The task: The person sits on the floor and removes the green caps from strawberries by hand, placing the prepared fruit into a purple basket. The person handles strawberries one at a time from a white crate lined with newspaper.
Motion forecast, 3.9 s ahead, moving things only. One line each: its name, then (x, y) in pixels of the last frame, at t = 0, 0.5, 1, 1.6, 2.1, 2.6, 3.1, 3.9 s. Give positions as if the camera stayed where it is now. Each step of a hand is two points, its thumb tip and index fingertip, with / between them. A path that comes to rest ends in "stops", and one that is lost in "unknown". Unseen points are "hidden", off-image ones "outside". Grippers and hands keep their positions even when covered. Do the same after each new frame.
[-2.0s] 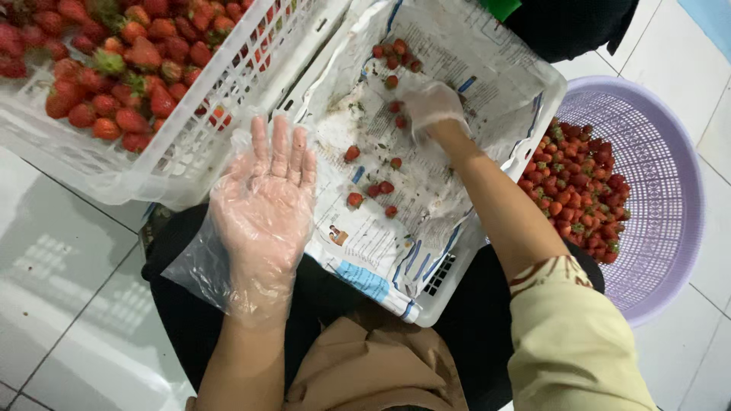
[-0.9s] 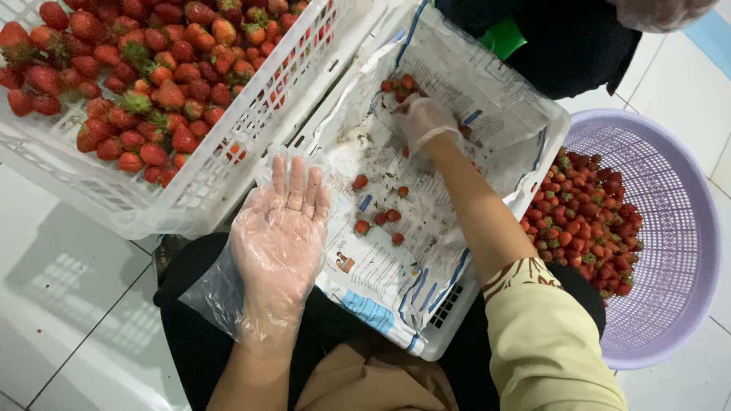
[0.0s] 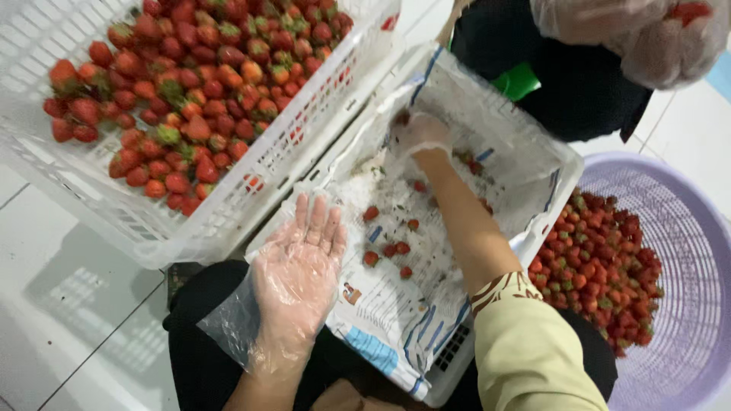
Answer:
bunch of three strawberries: (402, 119) (410, 117) (397, 228) (355, 250) (359, 254) (346, 246) (335, 242) (333, 235)
left hand: (286, 223)/(306, 195) (289, 218)/(312, 187) (351, 230)/(381, 213) (336, 226)/(364, 193) (344, 220)/(376, 187) (333, 214)/(346, 189) (319, 213)/(330, 186) (316, 208)/(325, 183)
right hand: (390, 120)/(405, 119) (424, 82)/(398, 101) (388, 207)/(369, 217) (467, 216)/(466, 220) (498, 150)/(475, 161) (475, 192)/(480, 190) (462, 147)/(467, 145) (462, 152)/(458, 154)

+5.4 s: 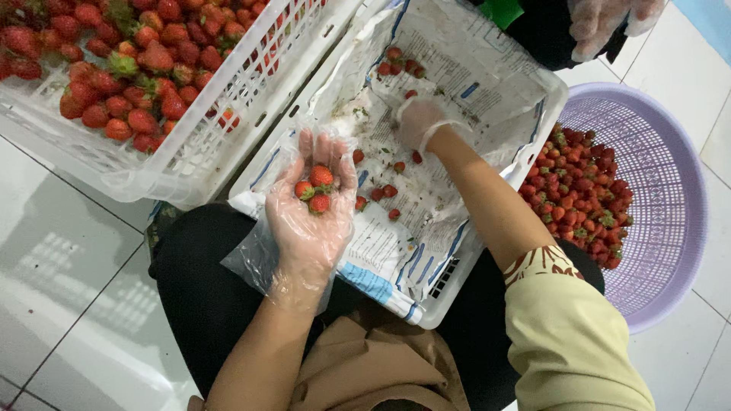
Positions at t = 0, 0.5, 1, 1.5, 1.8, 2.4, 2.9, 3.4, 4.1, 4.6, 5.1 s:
bunch of three strawberries: (315, 188) (319, 189) (320, 198) (320, 198) (321, 202) (337, 195) (353, 196) (354, 199) (343, 200) stops
small bunch of strawberries: hidden hidden (438, 87) (434, 92) (430, 96) (422, 107) (370, 203) (377, 192) (366, 196) stops
left hand: (297, 157)/(305, 131) (301, 160)/(312, 138) (302, 168)/(312, 146) (304, 171)/(317, 147) (303, 178)/(316, 155) (321, 173)/(334, 138) (337, 169)/(359, 138) (338, 171)/(369, 134) (320, 172)/(366, 123) (315, 170)/(358, 121) (325, 169)/(368, 124)
right hand: (399, 128)/(406, 123) (421, 113)/(427, 118) (425, 81)/(433, 75) (423, 78)/(425, 79) (418, 114)/(429, 95) (409, 88)/(402, 103) (387, 210)/(363, 171) (399, 163)/(402, 158) (381, 216)/(382, 187) (389, 218)/(387, 205) (394, 202)/(392, 178)

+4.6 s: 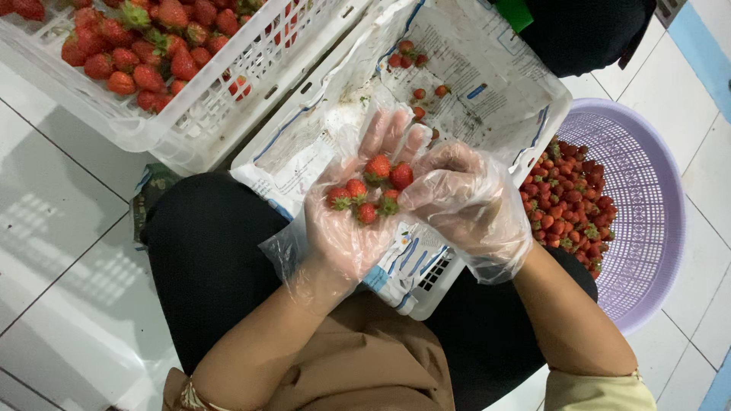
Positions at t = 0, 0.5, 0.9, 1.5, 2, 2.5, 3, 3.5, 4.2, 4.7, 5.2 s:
bunch of three strawberries: (361, 193) (363, 195) (372, 190) (373, 184) hidden hidden hidden hidden hidden hidden hidden
pair of leafy strawberries: hidden hidden hidden hidden hidden (370, 165) (370, 165) hidden hidden (390, 171) (407, 195)
left hand: (342, 159)/(386, 113) (353, 159)/(396, 117) (354, 148)/(391, 125) (341, 151)/(376, 124) (369, 181)/(427, 145) (194, 127)/(245, 102) (245, 130)/(265, 106) (256, 138)/(276, 116) (259, 136)/(284, 115) (406, 184)/(393, 146) (399, 212)/(402, 166)
right hand: (409, 215)/(410, 201) (416, 199)/(418, 174) (411, 167)/(403, 152) (433, 142)/(395, 145) (397, 178)/(381, 147) (485, 147)/(485, 150) (410, 147)/(417, 133) (322, 139)/(317, 134) (347, 203)/(368, 196) (381, 173)/(370, 172) (434, 177)/(433, 207)

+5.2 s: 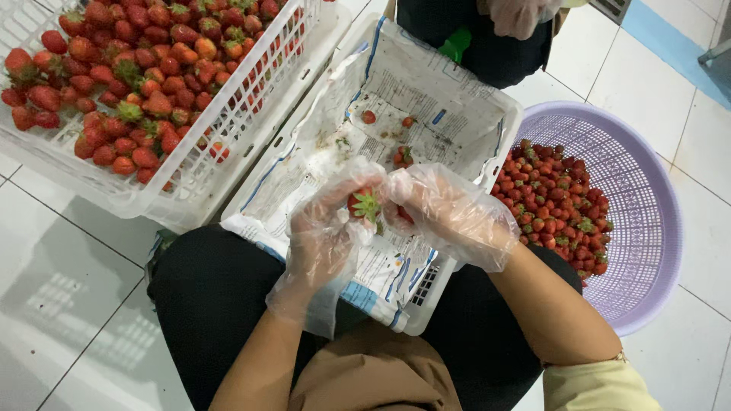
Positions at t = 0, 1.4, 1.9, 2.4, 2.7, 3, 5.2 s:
pair of leafy strawberries: (365, 205) (347, 197) (314, 190) (330, 204) (341, 205) (349, 216) (294, 202)
red strawberry: hidden hidden (362, 210) (388, 211) (392, 221) (355, 206) (278, 205)
left hand: (368, 223)/(363, 183) (335, 186)/(354, 176) (300, 180)/(308, 162) (313, 191)/(327, 171) (326, 191)/(339, 173) (336, 192)/(353, 171) (272, 190)/(278, 177)
right hand: (389, 187)/(400, 214) (367, 190)/(367, 201) (370, 231)/(375, 228) (405, 221)/(388, 202) (409, 227)/(391, 208) (376, 206)/(354, 195) unknown

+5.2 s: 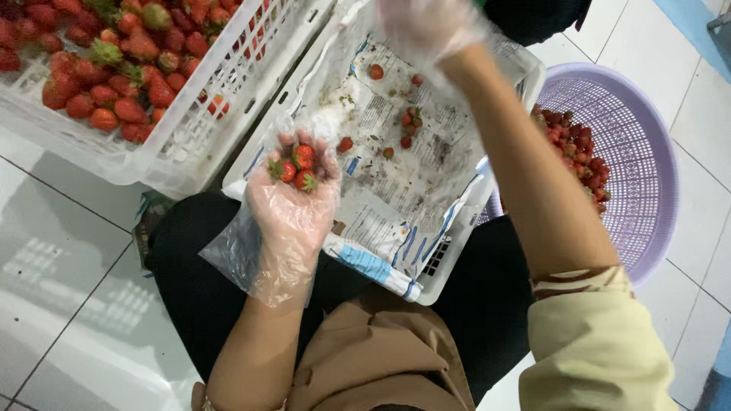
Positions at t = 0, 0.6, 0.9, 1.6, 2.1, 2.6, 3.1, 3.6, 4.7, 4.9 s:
pair of leafy strawberries: (303, 168) (310, 175) (313, 176) (314, 168) (366, 189) (355, 192) (352, 191) (378, 205) (356, 197) (353, 191)
red strawberry: (283, 170) (290, 175) (293, 177) (296, 169) (349, 187) (350, 170) (345, 168) (369, 190) (337, 186) (338, 183)
handful of small strawberries: (410, 123) (429, 93) (440, 75) (533, 100) (411, 165) (375, 180) (374, 181) (398, 202) (368, 176) (366, 169)
left hand: (277, 153)/(284, 139) (284, 158)/(294, 145) (287, 157)/(297, 145) (292, 149)/(303, 135) (338, 166)/(356, 134) (340, 166)/(353, 139) (333, 162)/(351, 138) (369, 168)/(396, 158) (333, 156)/(360, 121) (332, 158)/(361, 120)

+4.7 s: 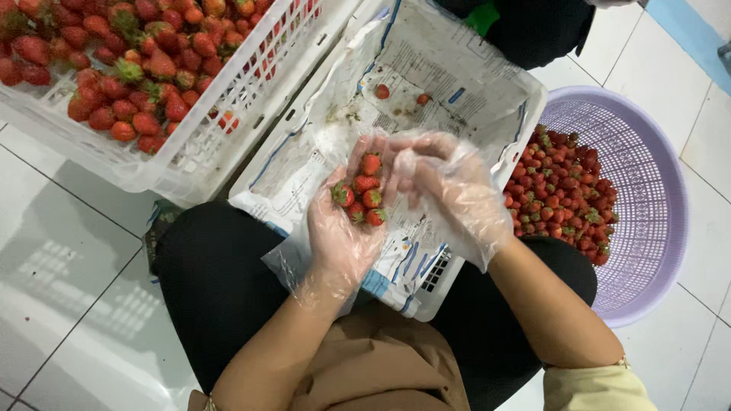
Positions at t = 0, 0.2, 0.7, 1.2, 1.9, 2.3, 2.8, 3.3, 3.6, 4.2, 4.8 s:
red strawberry with green cap: (382, 91) (382, 91) (382, 91) (382, 91) (382, 91) (382, 91) (382, 91) (392, 86) (379, 164) (375, 158) (379, 172)
small strawberry with green cap: (423, 99) (423, 99) (423, 99) (423, 99) (423, 99) hidden hidden hidden hidden (438, 159) (443, 180)
left hand: (339, 167)/(366, 136) (339, 169)/(367, 135) (326, 171)/(348, 136) (418, 197)/(410, 145) (275, 159)/(303, 126) (284, 165)/(310, 142) (295, 173)/(319, 152) (316, 167)/(334, 148) (358, 171)/(380, 160) (353, 171)/(372, 153) (357, 162)/(383, 137)
right hand: (395, 172)/(391, 147) (374, 201)/(371, 162) (400, 155)/(369, 158) (390, 188)/(371, 158) (615, 116)/(633, 107) (419, 112)/(419, 104) (395, 103)/(389, 85) (400, 111)/(383, 92) (402, 184)/(370, 144) (457, 161)/(428, 138) (461, 194)/(438, 167)

